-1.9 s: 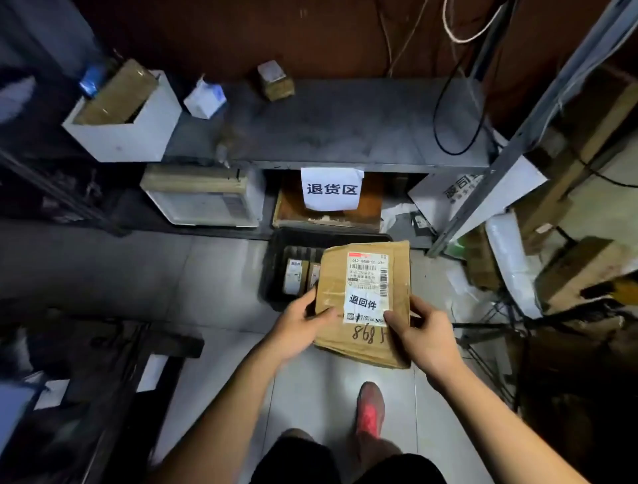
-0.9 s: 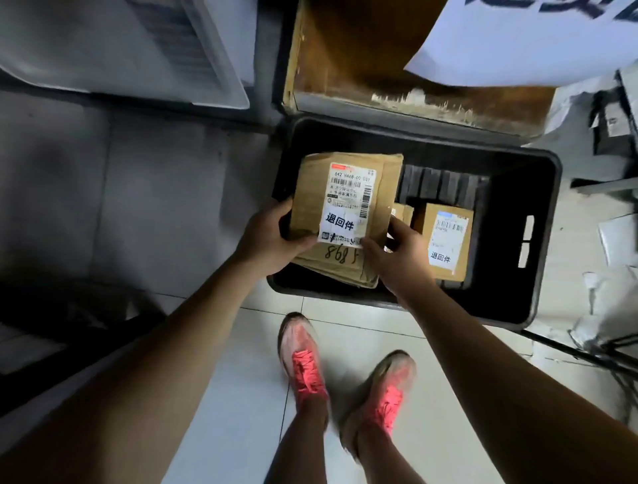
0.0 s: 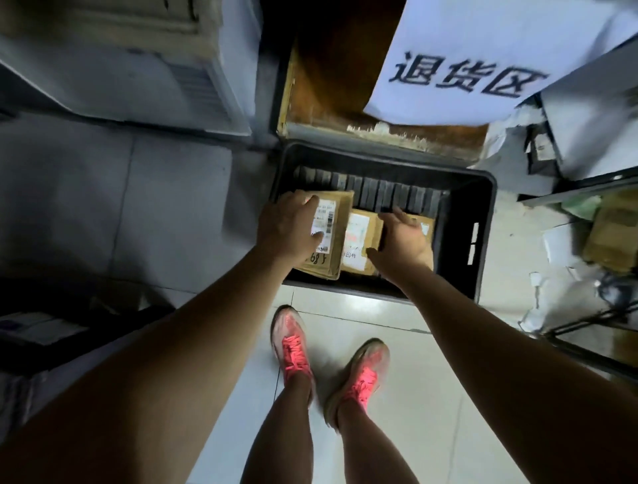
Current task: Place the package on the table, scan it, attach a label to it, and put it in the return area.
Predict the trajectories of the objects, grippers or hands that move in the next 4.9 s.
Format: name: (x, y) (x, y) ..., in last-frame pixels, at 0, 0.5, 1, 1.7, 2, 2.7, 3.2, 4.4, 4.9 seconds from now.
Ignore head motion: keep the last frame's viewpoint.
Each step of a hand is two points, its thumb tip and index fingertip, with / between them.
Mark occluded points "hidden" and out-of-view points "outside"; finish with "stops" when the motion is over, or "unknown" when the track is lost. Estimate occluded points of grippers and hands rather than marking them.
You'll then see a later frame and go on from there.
left hand: (324, 232)/(317, 199) outside unknown
right hand: (370, 248)/(381, 214) outside unknown

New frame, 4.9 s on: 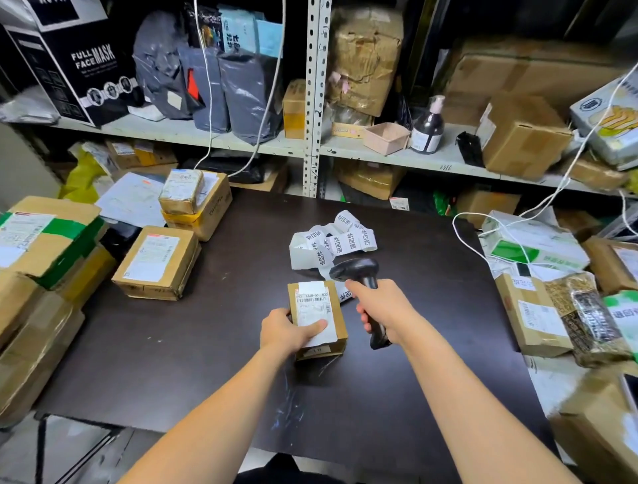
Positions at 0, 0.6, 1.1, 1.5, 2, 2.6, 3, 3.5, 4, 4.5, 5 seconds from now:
small cardboard box with long white shipping label: (317, 317) (317, 315) (318, 315) (320, 315) (325, 312) (302, 317) (297, 320) stops
black handheld barcode scanner: (365, 289) (365, 299) (387, 308) (386, 318) (389, 313) (392, 324) stops
white return sticker with black characters: hidden hidden hidden hidden hidden hidden (323, 267) (322, 265) (319, 274) (291, 254) (301, 252)
left hand: (325, 323)/(303, 318) (327, 318)/(306, 316) (326, 321)/(304, 317) (327, 322)/(304, 319) (329, 324)/(307, 322) (307, 329)/(270, 322) (318, 281)/(322, 258) (328, 270)/(328, 265) (319, 267)/(325, 268) (297, 250)/(300, 248) (291, 270)/(298, 252)
right hand: (348, 283)/(355, 297) (348, 294)/(354, 310) (379, 311)/(384, 314) (384, 337)/(392, 319) (369, 313)/(387, 289) (347, 286)/(341, 277) (331, 266)/(334, 255) (327, 272)/(334, 249) (330, 274)/(329, 252) (367, 269)/(360, 254) (333, 255)/(334, 249)

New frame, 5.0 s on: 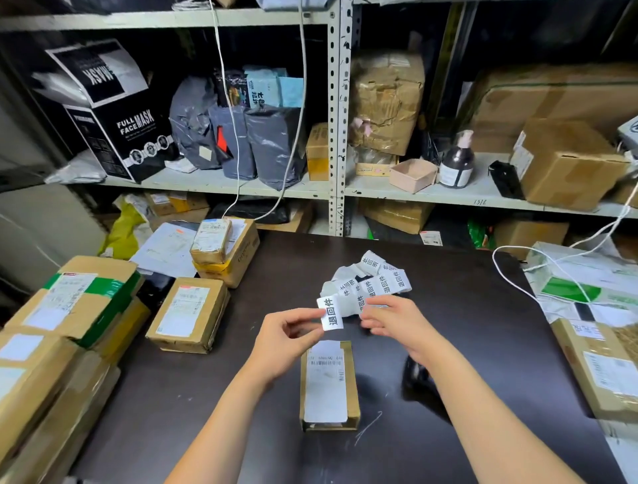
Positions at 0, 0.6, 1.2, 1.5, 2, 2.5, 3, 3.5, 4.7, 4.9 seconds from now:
small cardboard box with long white shipping label: (329, 384) (329, 384) (329, 384) (329, 384) (328, 383) (316, 382) (201, 460) outside outside outside
white return sticker with black characters: (330, 312) (326, 358) (328, 390) (327, 392) (326, 393) (316, 395) outside outside outside outside
left hand: (320, 332)/(327, 313) (321, 362)/(313, 337) (314, 384)/(321, 378) (322, 390)/(320, 382) (310, 388)/(296, 361) (311, 396)/(302, 362) outside/(164, 443) outside outside outside
right hand: (364, 310)/(365, 302) (338, 360)/(345, 346) (341, 388)/(334, 384) (332, 388)/(332, 380) (344, 390)/(348, 369) (332, 393)/(325, 364) (215, 476)/(218, 423) outside outside outside

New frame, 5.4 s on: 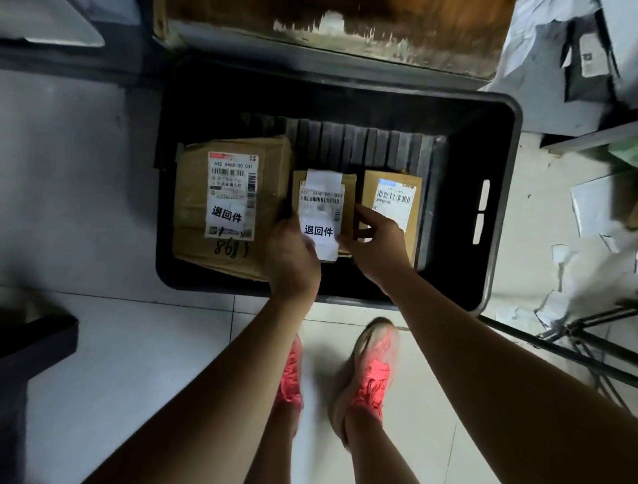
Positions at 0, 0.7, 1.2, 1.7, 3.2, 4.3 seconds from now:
left hand: (305, 239)/(305, 228) (313, 241)/(279, 196) unknown
right hand: (341, 238)/(345, 208) (404, 250)/(414, 196) unknown

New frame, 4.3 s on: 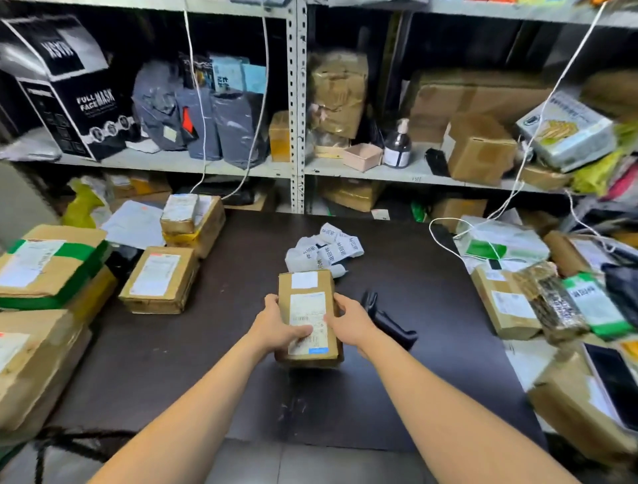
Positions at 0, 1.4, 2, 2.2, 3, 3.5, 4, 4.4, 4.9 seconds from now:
long cardboard box with blue-marked shipping label: (308, 316) (319, 319) (317, 303) (316, 302) (320, 316) stops
black handheld barcode scanner: (387, 321) (368, 301) (349, 303) (346, 294) (361, 282) (382, 309) (386, 312) stops
left hand: (309, 329)/(282, 304) (333, 341)/(291, 300) (306, 315)/(282, 288) (312, 335)/(281, 286) (289, 340)/(287, 287) (299, 295)/(294, 276) (319, 259)/(316, 252) (316, 264)/(315, 260) (332, 263)/(332, 258)
right hand: (326, 315)/(327, 297) (371, 307)/(377, 310) (353, 311)/(360, 307) (353, 304)/(360, 300) (365, 300)/(363, 296) (381, 327)/(387, 318) (364, 281)/(370, 269) (335, 273)/(339, 266) (333, 260)/(337, 253)

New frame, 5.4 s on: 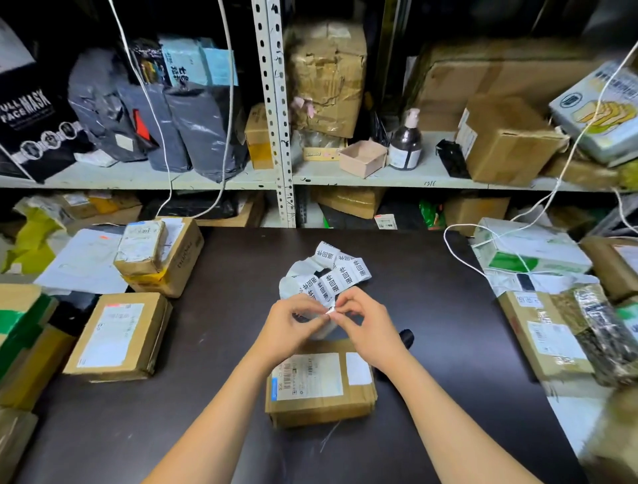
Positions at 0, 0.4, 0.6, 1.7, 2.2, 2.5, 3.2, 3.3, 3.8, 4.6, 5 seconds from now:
long cardboard box with blue-marked shipping label: (320, 381) (320, 381) (320, 381) (320, 381) (320, 381) (320, 381) (311, 385) (305, 389) outside hidden hidden
white return sticker with black characters: (329, 312) (312, 291) (312, 285) (334, 362) (335, 371) (333, 371) (326, 376) (320, 380) (215, 473) hidden hidden
left hand: (330, 316)/(331, 314) (320, 298)/(322, 298) (321, 293)/(317, 283) (326, 356)/(328, 357) (332, 369)/(340, 368) (318, 366)/(318, 360) (280, 386)/(278, 380) (274, 390)/(274, 383) outside unknown
right hand: (331, 313)/(336, 307) (352, 310)/(352, 304) (366, 302)/(365, 297) (343, 364)/(352, 361) (340, 369)/(341, 371) (358, 365)/(354, 361) (354, 381)/(356, 372) (350, 385)/(350, 375) (256, 458)/(255, 431) unknown

